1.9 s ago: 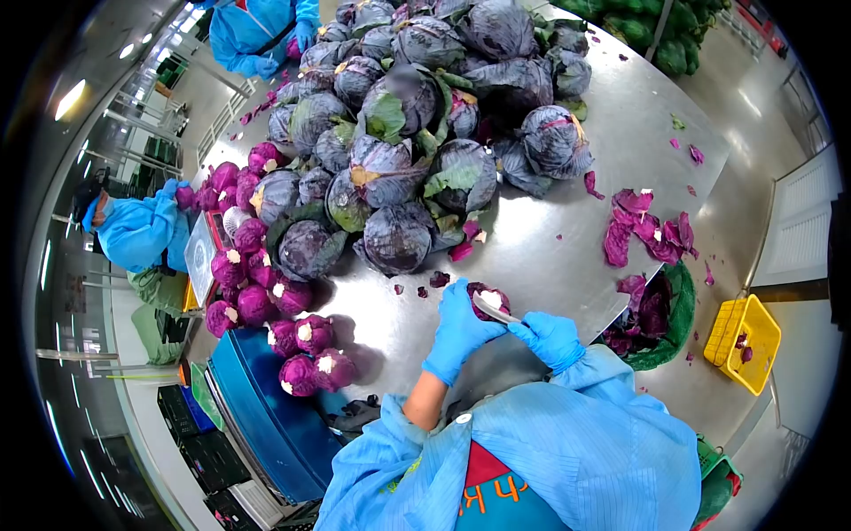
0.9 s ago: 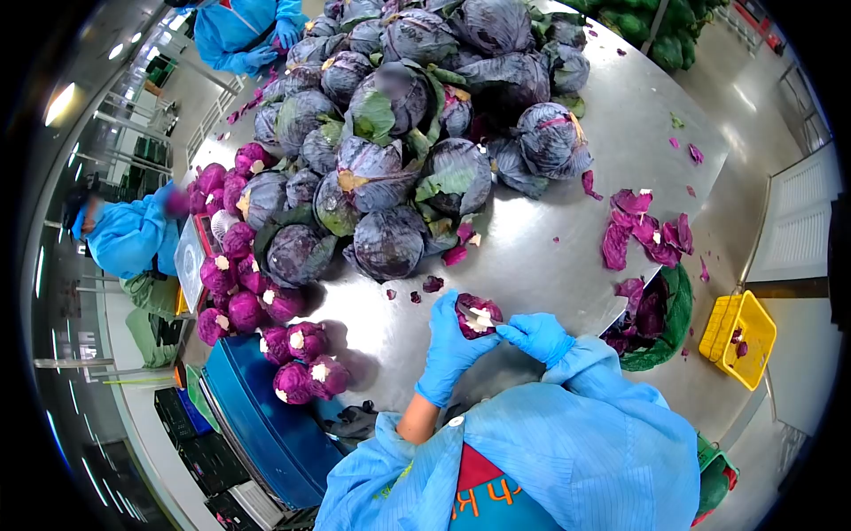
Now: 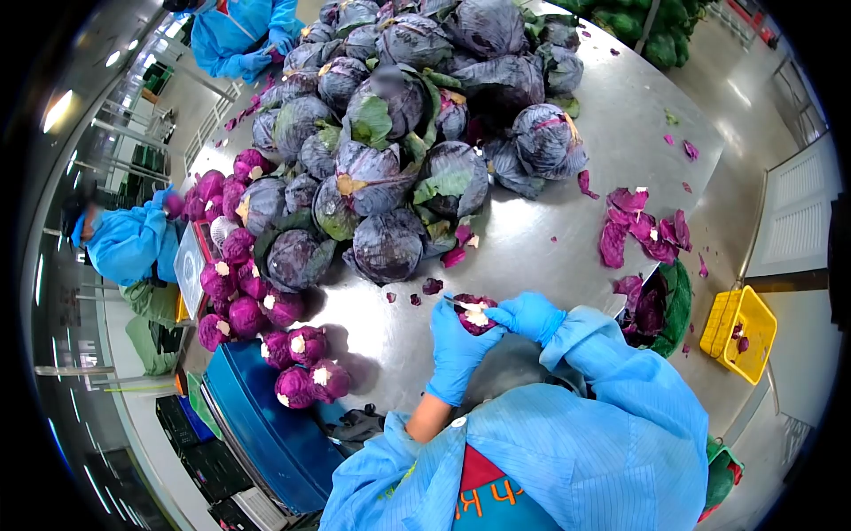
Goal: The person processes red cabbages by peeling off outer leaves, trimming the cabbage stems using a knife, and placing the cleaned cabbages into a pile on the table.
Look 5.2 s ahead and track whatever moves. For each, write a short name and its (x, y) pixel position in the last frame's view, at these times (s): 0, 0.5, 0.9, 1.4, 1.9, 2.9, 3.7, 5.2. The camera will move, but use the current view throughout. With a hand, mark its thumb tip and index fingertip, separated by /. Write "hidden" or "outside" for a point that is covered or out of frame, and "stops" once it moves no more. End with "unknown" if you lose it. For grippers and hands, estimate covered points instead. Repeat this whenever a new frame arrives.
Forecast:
small peeled red cabbage: (473, 315) (477, 315) (481, 313) (458, 332) (454, 327) (455, 331) (460, 334) (465, 331)
curved knife: (476, 307) (492, 283) (491, 300) hidden hidden hidden (454, 311) (491, 339)
purple leaf with white base: hidden hidden hidden (551, 282) (570, 276) stops
left hand: (498, 327)/(452, 295) (501, 328)/(450, 298) (503, 325)/(464, 296) (470, 328)/(438, 304) (473, 349)/(437, 299) stops
right hand: (485, 316)/(498, 323) (487, 312)/(499, 306) (492, 311)/(499, 304) (560, 282)/(567, 281) (462, 341)/(457, 308) (469, 333)/(455, 306) (480, 338)/(470, 319) (491, 347)/(490, 339)

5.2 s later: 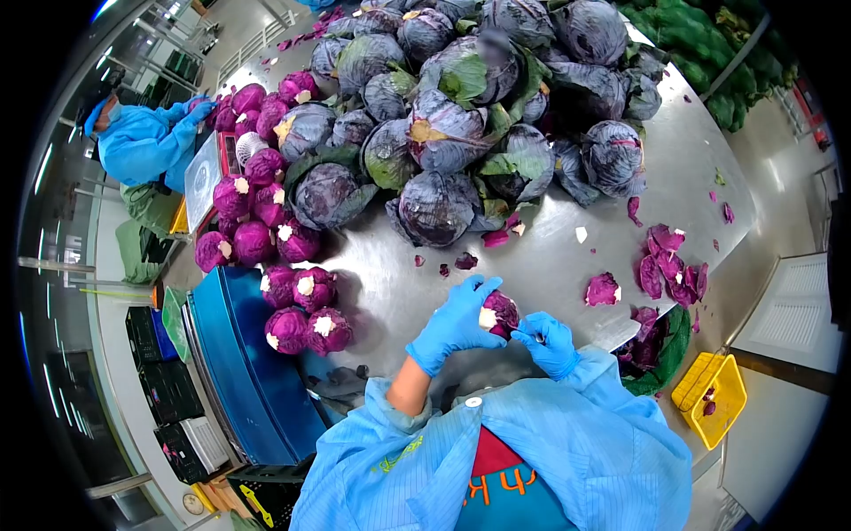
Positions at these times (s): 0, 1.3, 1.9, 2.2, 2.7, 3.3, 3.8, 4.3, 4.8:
small peeled red cabbage: (496, 316) (505, 321) (508, 315) (495, 326) (492, 333) (494, 335) (474, 337) (472, 332) (483, 340)
curved knife: (521, 331) (555, 310) (524, 331) (588, 309) (512, 326) (515, 314) (518, 302) (519, 310) (521, 320)
left hand: (500, 342)/(498, 279) (511, 346)/(497, 290) (516, 343)/(500, 286) (502, 351)/(490, 292) (503, 354)/(481, 297) (500, 360)/(482, 296) (458, 331)/(469, 317) (450, 340)/(459, 313) (491, 350)/(471, 312)
right hand: (518, 339)/(521, 330) (547, 335)/(548, 309) (528, 337)/(533, 331) (566, 318)/(578, 312) (517, 349)/(515, 318) (509, 338)/(517, 312) (507, 321)/(505, 328) (546, 299)/(560, 265) (510, 337)/(510, 317)

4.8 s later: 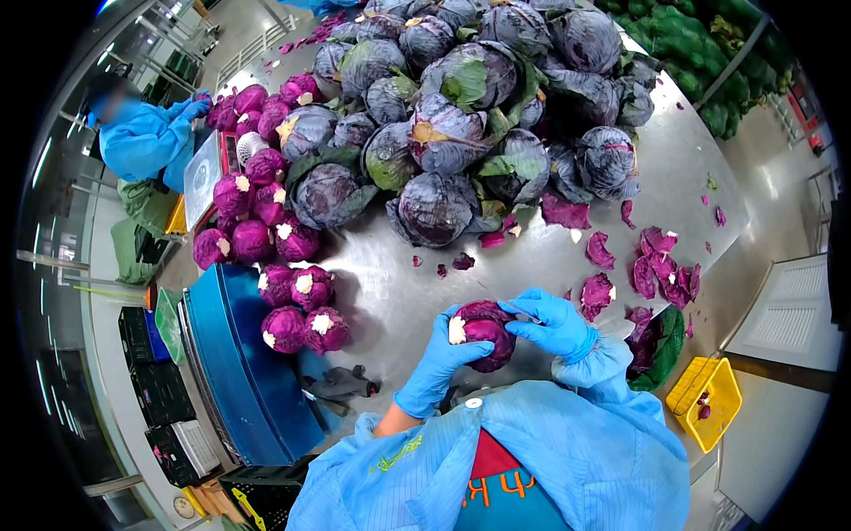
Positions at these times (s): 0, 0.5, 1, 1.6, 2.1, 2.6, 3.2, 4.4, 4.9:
small peeled red cabbage: (481, 336) (486, 338) (473, 314) (482, 316) (491, 304) (481, 310) (269, 294) stops
curved knife: (519, 315) (558, 273) (530, 279) (501, 284) (522, 276) (542, 268) (522, 283) (504, 272) (479, 304)
large red cabbage: (327, 194) (327, 194) (327, 194) (327, 194) (327, 194) (327, 194) (327, 194) (324, 187) (348, 227)
torn purple leaf: hidden (530, 308) (554, 236) stops
left hand: (489, 346)/(469, 310) (474, 350)/(479, 309) (489, 340)/(441, 281) (500, 340)/(470, 288) (509, 322)/(477, 281) (493, 333)/(467, 282) (295, 306)/(250, 279) (353, 200)/(306, 168) (378, 254)/(368, 243)
right hand: (508, 332)/(508, 313) (542, 293)/(534, 295) (570, 285)/(569, 269) (493, 308)/(490, 301) (496, 323)/(513, 313) (534, 288)/(535, 293) (515, 311)/(511, 298) (500, 300)/(497, 289) (464, 267)/(469, 259)

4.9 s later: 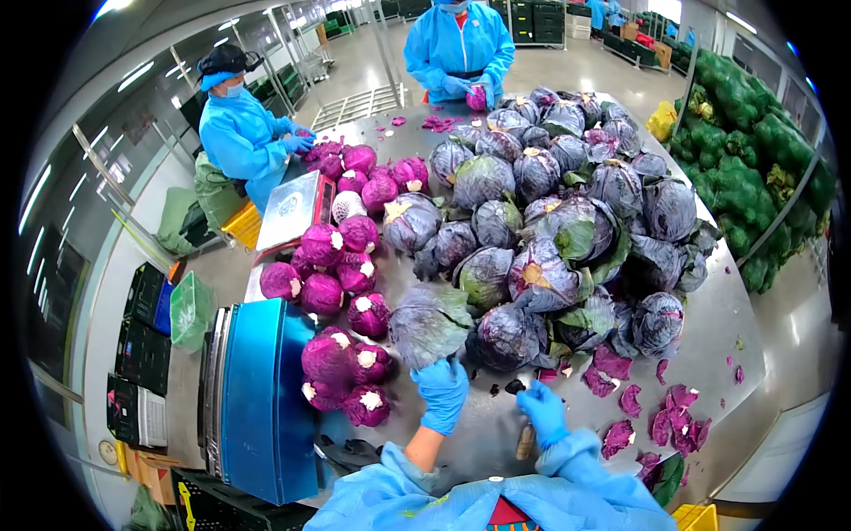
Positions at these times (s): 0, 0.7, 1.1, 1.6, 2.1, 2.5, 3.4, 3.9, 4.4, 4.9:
curved knife: (529, 427) (542, 410) (542, 410) (556, 400) (557, 430) (582, 433) (566, 392) (566, 402) (568, 383) (594, 389)
large red cabbage: (429, 327) (460, 369) (463, 406) (486, 408) (487, 417) (509, 411) (508, 413) (479, 422) (512, 437) (475, 458)
dark grey-green outer leaves: hidden hidden hidden hidden hidden hidden hidden (540, 426) (550, 410) (540, 392)
left hand: (452, 361)/(446, 348) (448, 343)/(433, 333) (466, 398)/(453, 373) (481, 412)/(449, 394) (439, 412)/(446, 414) (527, 434)/(527, 419) (534, 435)/(526, 392) (498, 430)/(465, 387) (529, 468)/(523, 415) (486, 488)/(459, 447)
right hand: (519, 393)/(523, 386) (523, 448)/(552, 428) (510, 450)/(542, 431) (510, 438)/(526, 422) (544, 446)/(543, 445) (538, 453)/(536, 436) (545, 405)/(554, 389) (551, 413)/(556, 404) (548, 401)/(554, 394) (574, 407)/(577, 406)

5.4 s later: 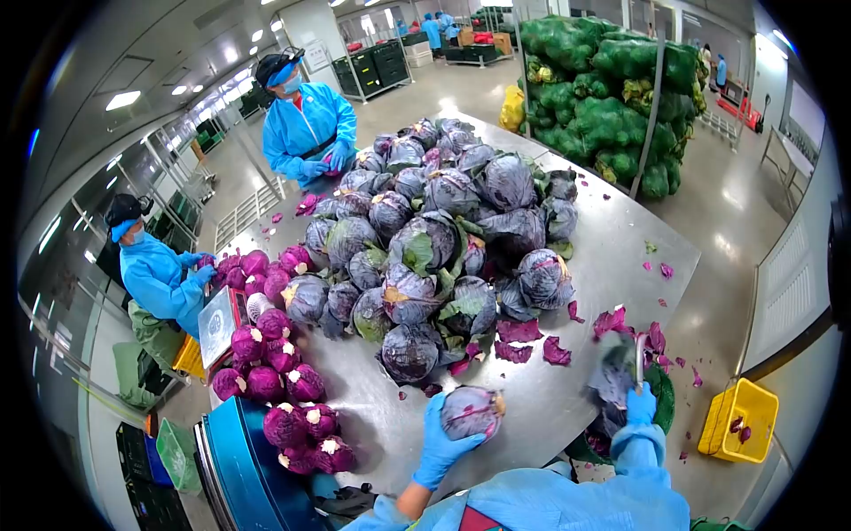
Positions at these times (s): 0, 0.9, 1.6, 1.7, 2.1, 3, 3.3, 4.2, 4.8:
curved knife: (640, 368) (524, 378) (613, 386) (623, 386) (655, 387) (527, 403) (531, 396) (494, 356) (511, 369)
large red cabbage: (471, 414) (512, 397) (519, 394) (509, 401) (503, 394) (511, 389) (517, 379) (463, 406) (471, 413)
dark grey-green outer leaves: (613, 381) (630, 418) (630, 418) (630, 418) (630, 418) (630, 418) (630, 418) hidden hidden
left hand: (484, 439)/(442, 398) (521, 401)/(513, 372) (537, 410)/(522, 368) (527, 422)/(510, 378) (519, 411)/(494, 373) (514, 385)/(493, 361) (527, 379)/(503, 355) (476, 422)/(435, 386) (479, 435)/(443, 391)
right hand: (633, 389)/(638, 386) (511, 404)/(520, 373) (564, 367)/(566, 373) (590, 369)/(594, 377) (644, 398)/(655, 397) (531, 421)/(536, 418) (538, 418)/(545, 417) (512, 368)/(503, 349) (637, 398)/(637, 376)

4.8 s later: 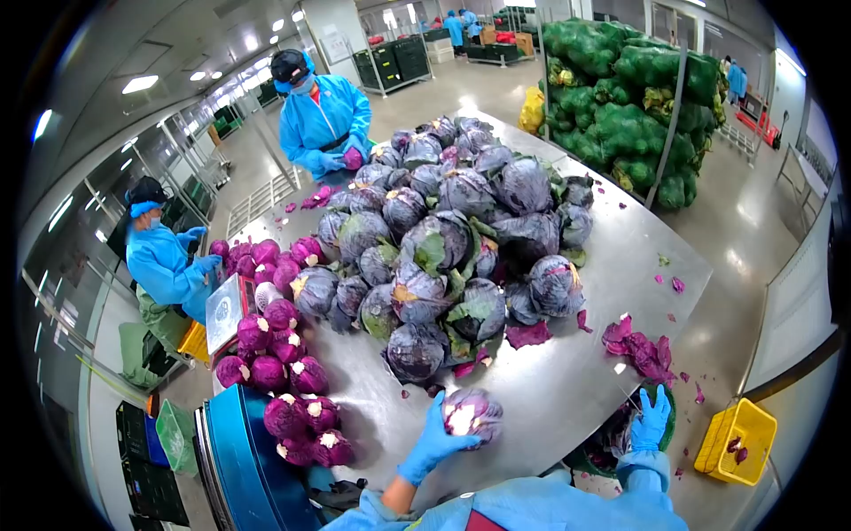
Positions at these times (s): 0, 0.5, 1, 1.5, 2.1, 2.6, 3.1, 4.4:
curved knife: (515, 375) (530, 387) (517, 389) (551, 372) (537, 384) (523, 395) (510, 369) (509, 390)
large red cabbage: (472, 417) (502, 405) (507, 411) (481, 419) (491, 411) (490, 407) (505, 402) (502, 413)
left hand: (478, 439)/(446, 392) (519, 424)/(481, 374) (527, 429)/(491, 386) (500, 437)/(456, 396) (508, 430)/(462, 390) (506, 424)/(466, 388) (525, 406)/(483, 367) (522, 424)/(491, 377)
right hand: (638, 413)/(641, 391) (534, 406)/(536, 397) (523, 405)/(529, 399) (544, 388)/(544, 397) (578, 404)/(588, 384) (512, 416)/(525, 409) (517, 384)/(521, 373) (508, 398)/(509, 389)

